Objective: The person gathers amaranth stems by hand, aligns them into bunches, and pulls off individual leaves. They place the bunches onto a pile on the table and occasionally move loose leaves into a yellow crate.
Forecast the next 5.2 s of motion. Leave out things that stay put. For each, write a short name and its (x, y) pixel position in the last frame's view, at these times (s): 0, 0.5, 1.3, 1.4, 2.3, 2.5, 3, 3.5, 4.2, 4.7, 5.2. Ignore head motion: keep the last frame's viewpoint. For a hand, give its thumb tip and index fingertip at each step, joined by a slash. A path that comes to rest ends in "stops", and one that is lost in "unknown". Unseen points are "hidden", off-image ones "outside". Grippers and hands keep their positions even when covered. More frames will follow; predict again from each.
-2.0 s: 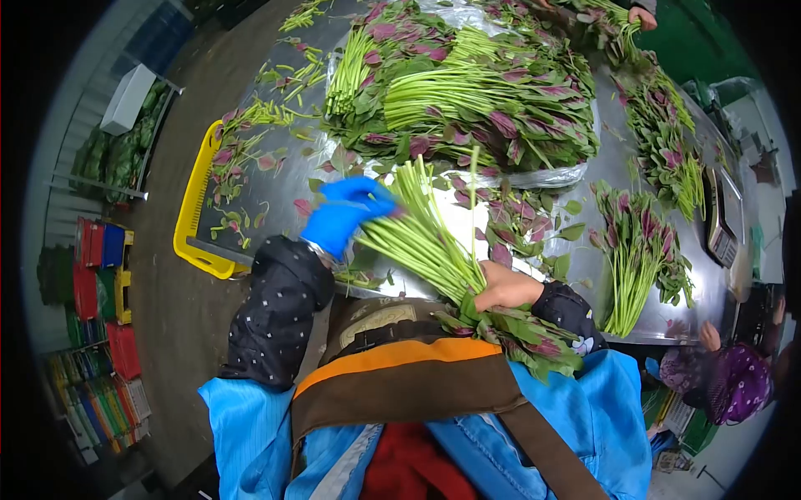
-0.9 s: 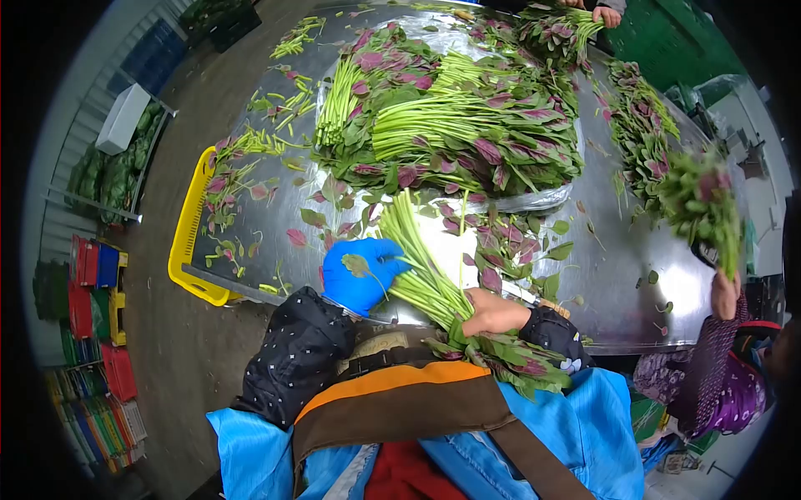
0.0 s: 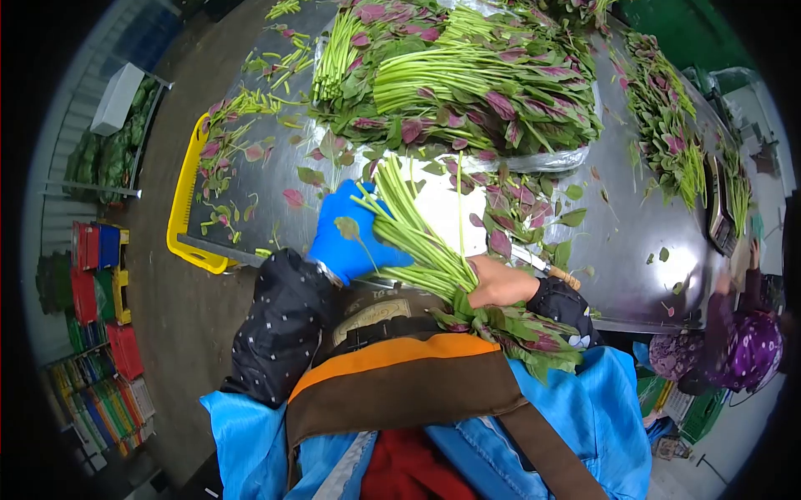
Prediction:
large amaranth bunch: (453, 272) (443, 276) (450, 282) (450, 282) (483, 228) (439, 219) (385, 194) (339, 179) (344, 212) (337, 218) (311, 198)
left hand: (403, 254)/(395, 200) (345, 227)/(340, 212) (400, 235)/(400, 219) (400, 237)/(398, 223) (466, 240)/(470, 172) (437, 199)/(447, 133) (416, 218)/(421, 168) (373, 241)/(394, 225) (358, 256)/(366, 246) (358, 275)/(361, 255) (293, 274)/(305, 258)
right hand: (470, 303)/(439, 276) (462, 303)/(434, 280) (467, 305)/(436, 281) (467, 306)/(435, 282) (497, 275)/(462, 238) (438, 267)/(414, 211) (415, 275)/(394, 200) (379, 294)/(376, 287) (362, 271)/(353, 267) (361, 265)/(354, 260) (397, 223)/(386, 216)

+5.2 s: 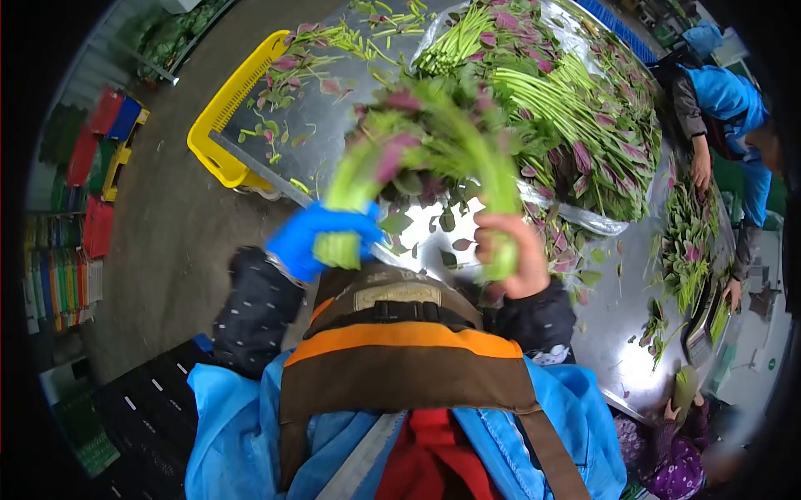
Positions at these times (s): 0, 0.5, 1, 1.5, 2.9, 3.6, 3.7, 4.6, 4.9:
large amaranth bunch: (419, 156) (362, 162) (436, 191) (420, 183) (435, 190) (437, 188) (439, 188) (434, 175) (436, 180)
left hand: (364, 219)/(374, 209) (390, 203)/(410, 188) (436, 249)/(449, 227) (438, 251)/(445, 224) (433, 239)/(446, 224) (435, 239)/(448, 229) (447, 246)/(460, 238) (441, 250)/(444, 227) (435, 251)/(440, 226)
right hand: (493, 217)/(480, 206) (489, 236)/(482, 229) (489, 217)/(492, 230) (428, 194)/(438, 181) (531, 238)/(525, 213) (506, 223)/(508, 239) (490, 238)/(483, 258) (455, 198)/(464, 205) (442, 264)/(440, 265)

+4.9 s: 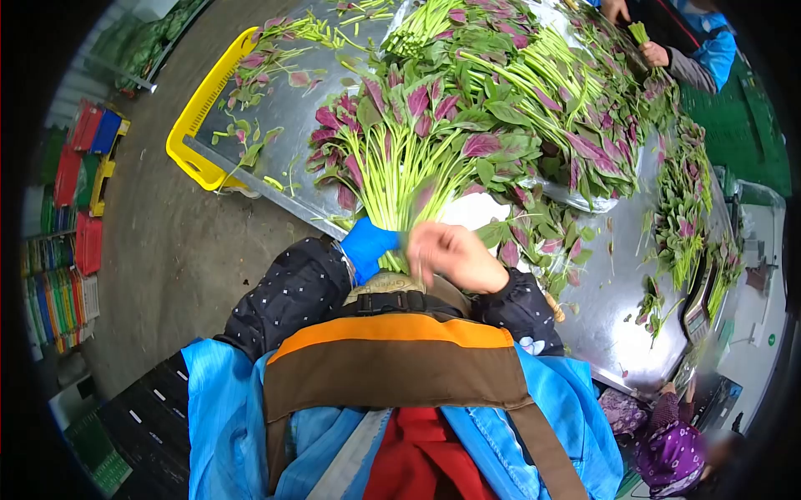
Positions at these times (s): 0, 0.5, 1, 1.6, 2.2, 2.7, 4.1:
large amaranth bunch: (407, 165) (411, 165) (425, 165) (440, 162) (448, 164) (457, 164) (677, 242)
left hand: (410, 240)/(415, 213) (422, 243)/(432, 222) (427, 261)/(435, 227) (429, 279)/(434, 237) (400, 256)/(396, 232) (403, 189)/(401, 185) (459, 256)/(469, 230)
right hand: (414, 254)/(412, 255) (480, 231)/(476, 232) (437, 230)/(424, 219) (430, 238)/(417, 224) (406, 239)/(402, 214) (404, 239)/(404, 212) (616, 318)/(624, 289)

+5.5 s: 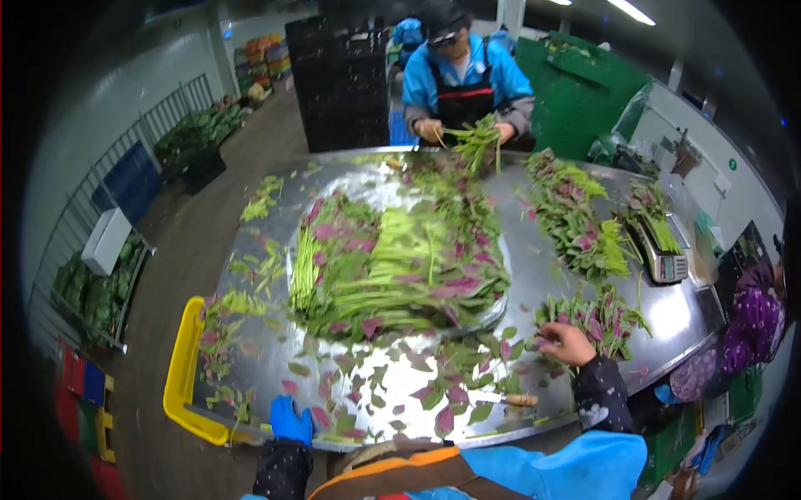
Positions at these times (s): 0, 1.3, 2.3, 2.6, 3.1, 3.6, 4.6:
left hand: (307, 414)/(291, 400) (303, 412)/(293, 400) (308, 415)/(300, 407) (308, 417)/(295, 403) (305, 416)/(295, 402) (373, 327)/(362, 282) (355, 364)/(347, 346)
right hand: (543, 351)/(545, 329) (411, 304)/(414, 271) (416, 319)/(415, 280) (423, 317)/(418, 309) (413, 312)/(406, 300) (407, 299)/(398, 289) (374, 385)/(367, 369)

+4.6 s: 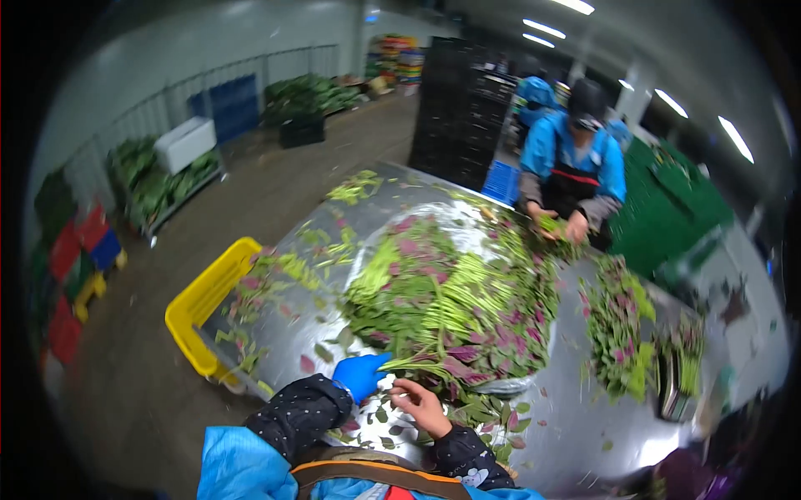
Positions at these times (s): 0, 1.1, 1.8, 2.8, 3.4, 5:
small amaranth bunch: (432, 366) (271, 308) (291, 319) (297, 334) (318, 357) (302, 352)
left hand: (387, 375)/(388, 356) (261, 352)/(273, 361) (276, 370)/(274, 374) (272, 338)/(278, 330) (255, 315)/(259, 324) (251, 294)/(259, 291)
right hand: (395, 400)/(394, 384) (264, 338)/(265, 344) (274, 350)/(277, 352) (255, 332)/(251, 278) (323, 364)/(326, 348) (301, 373)/(296, 376)

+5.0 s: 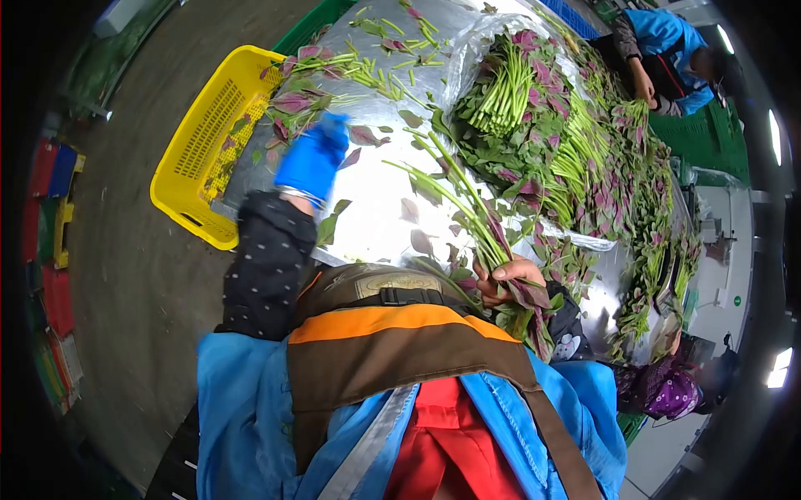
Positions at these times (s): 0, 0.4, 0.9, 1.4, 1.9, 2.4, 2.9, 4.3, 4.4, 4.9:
small amaranth bunch: (486, 237) (478, 246) (483, 254) (493, 273) (492, 261) (513, 196) (421, 162) (386, 141) (378, 138) (362, 116)
single amaranth stem: hidden hidden hidden hidden hidden hidden hidden (527, 183) (527, 183) (472, 168)
left hand: (333, 131)/(344, 123) (375, 177)/(363, 166) (355, 164)/(343, 165) (475, 247)/(493, 215) (348, 158)/(343, 133) (407, 259)/(415, 262) (421, 232)/(421, 244) (399, 218)/(401, 224) (393, 217)/(396, 221) (394, 209)/(396, 198)
right hand: (500, 275)/(478, 274) (495, 288)/(473, 276) (494, 299)/(475, 289) (490, 301)/(470, 292) (507, 305)/(479, 292) (526, 216)/(506, 187) (417, 201)/(409, 207) (471, 285)/(462, 277) (504, 235)/(498, 221) (492, 194)/(495, 191)

